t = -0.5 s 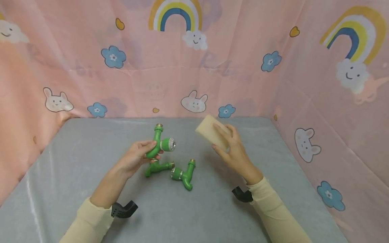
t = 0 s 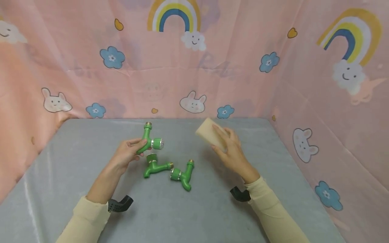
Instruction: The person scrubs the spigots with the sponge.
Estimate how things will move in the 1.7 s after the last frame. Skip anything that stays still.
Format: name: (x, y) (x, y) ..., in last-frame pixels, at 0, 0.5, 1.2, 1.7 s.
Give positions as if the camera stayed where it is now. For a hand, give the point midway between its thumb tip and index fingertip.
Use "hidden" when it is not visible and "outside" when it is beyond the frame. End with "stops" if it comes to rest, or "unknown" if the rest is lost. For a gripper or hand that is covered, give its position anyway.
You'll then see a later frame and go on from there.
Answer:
green spigot: (147, 142) (140, 142) (134, 145) (131, 147)
beige sponge: (211, 134) (212, 136) (211, 141) (210, 142)
left hand: (154, 140) (148, 140) (141, 143) (137, 144)
right hand: (218, 136) (219, 137) (218, 144) (218, 144)

